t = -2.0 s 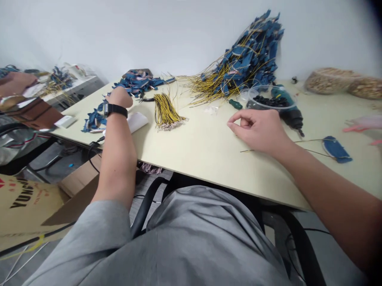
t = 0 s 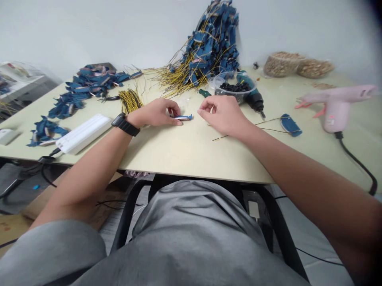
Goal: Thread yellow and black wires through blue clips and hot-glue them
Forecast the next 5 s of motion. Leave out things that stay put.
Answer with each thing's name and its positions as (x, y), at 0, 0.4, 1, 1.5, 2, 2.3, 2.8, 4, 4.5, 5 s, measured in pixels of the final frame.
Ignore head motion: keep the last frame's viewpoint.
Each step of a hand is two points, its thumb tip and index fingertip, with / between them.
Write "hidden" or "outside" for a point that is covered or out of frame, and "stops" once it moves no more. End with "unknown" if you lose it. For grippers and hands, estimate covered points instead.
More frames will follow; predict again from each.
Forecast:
blue plastic clip: (183, 118) (183, 118) (186, 118) (188, 119) (193, 115) stops
left hand: (183, 124)/(178, 119) (182, 124)/(179, 117) (187, 122)/(182, 117) (192, 125)/(187, 118) (160, 103)/(154, 100) (157, 114)/(153, 112) (155, 115)/(153, 114) outside/(82, 15) unknown
right hand: (200, 112)/(199, 115) (201, 113)/(197, 116) (200, 114)/(195, 116) (195, 117)/(192, 121) (198, 115)/(198, 117) stops

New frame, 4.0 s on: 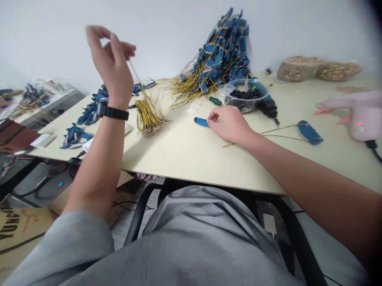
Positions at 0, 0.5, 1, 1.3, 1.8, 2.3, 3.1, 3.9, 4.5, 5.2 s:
yellow and black wire: (138, 81) (139, 80) (141, 79) (174, 127) hidden hidden (194, 126) (221, 132) stops
right hand: (211, 122)/(206, 124) (206, 123)/(205, 124) (208, 121)/(205, 124) (210, 119)/(207, 123) (213, 118)/(207, 119) (208, 124)/(207, 126) (204, 112)/(208, 117) (204, 108)/(208, 115) (203, 112)/(207, 116) (206, 114)/(208, 116)

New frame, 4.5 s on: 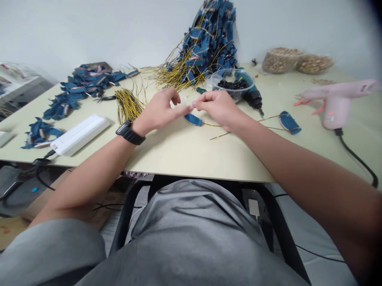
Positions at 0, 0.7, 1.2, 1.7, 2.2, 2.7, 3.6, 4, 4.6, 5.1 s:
left hand: (193, 109)/(179, 106) (202, 126)/(190, 111) (203, 127)/(194, 111) (198, 128)/(193, 110) (199, 129)/(192, 115) (199, 129)/(191, 116) (200, 130)/(192, 114) (202, 130)/(191, 117) stops
right hand: (190, 104)/(194, 108) (193, 106)/(195, 108) (194, 107)/(196, 108) (193, 109)/(194, 111) (194, 111)/(194, 113) (193, 112)/(195, 114) (194, 112)/(194, 113) (197, 110)/(193, 115) (197, 108)/(195, 116) (196, 109)/(196, 118)

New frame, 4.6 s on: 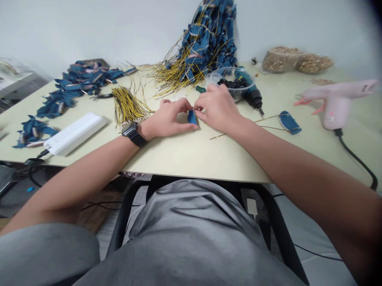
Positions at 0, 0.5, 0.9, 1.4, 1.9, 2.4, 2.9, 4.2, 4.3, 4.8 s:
blue plastic clip: (192, 118) (192, 118) (192, 118) (192, 118) (189, 118) (189, 118) (190, 104) (200, 100) (199, 104) (199, 105)
left hand: (199, 130)/(191, 115) (200, 129)/(190, 117) (202, 129)/(193, 116) (200, 129)/(191, 117) (199, 130)/(191, 119) (194, 134)/(191, 111) (197, 118)/(192, 94) (189, 104)/(188, 112) (189, 103)/(188, 111) (190, 102)/(185, 107)
right hand: (197, 107)/(195, 115) (196, 108)/(196, 117) (195, 108)/(193, 116) (196, 109)/(191, 116) (196, 111)/(191, 118) (198, 110)/(195, 117) (194, 96)/(198, 102) (197, 104)/(198, 105) (198, 104)/(196, 105) (192, 106)/(194, 105)

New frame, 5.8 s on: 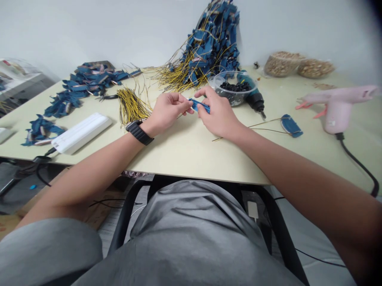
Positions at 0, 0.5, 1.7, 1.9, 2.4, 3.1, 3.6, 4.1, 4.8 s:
left hand: (195, 102)/(187, 108) (192, 103)/(186, 110) (195, 101)/(191, 108) (193, 102)/(191, 106) (192, 101)/(192, 107) (195, 100)/(194, 107) (195, 100)/(194, 105) (200, 96)/(196, 106) (200, 100)/(196, 110)
right hand: (198, 108)/(192, 100) (196, 109)/(190, 101) (199, 107)/(189, 97) (198, 107)/(189, 96) (197, 109)/(188, 99) (192, 108)/(190, 101) (190, 103)/(191, 105) (191, 91)/(195, 103) (194, 95)/(200, 104)

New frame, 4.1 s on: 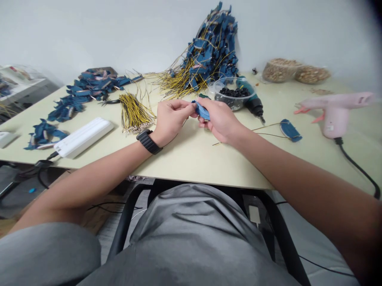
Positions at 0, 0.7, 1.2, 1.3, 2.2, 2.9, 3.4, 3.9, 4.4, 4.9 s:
blue plastic clip: (202, 111) (203, 111) (203, 111) (204, 112) (207, 112) (207, 110) (208, 110) (211, 109) (208, 111) (208, 112)
yellow and black wire: (181, 128) (181, 128) (181, 129) (179, 133) (181, 134) (182, 134) (182, 132) (176, 137) (174, 148) (171, 149)
left hand: (201, 102)/(196, 111) (200, 105)/(196, 115) (199, 106)/(195, 116) (199, 106)/(192, 116) (206, 109)/(204, 107) (209, 112)/(202, 106) (207, 109)/(194, 120) (186, 100)/(182, 95) (211, 107)/(196, 124) (211, 113)/(195, 125)
right hand: (191, 97)/(196, 108) (194, 101)/(200, 110) (196, 103)/(201, 111) (196, 104)/(201, 112) (196, 102)/(203, 109) (195, 101)/(206, 106) (196, 100)/(210, 106) (201, 98)/(211, 103) (195, 101)/(207, 108) (196, 103)/(204, 110)

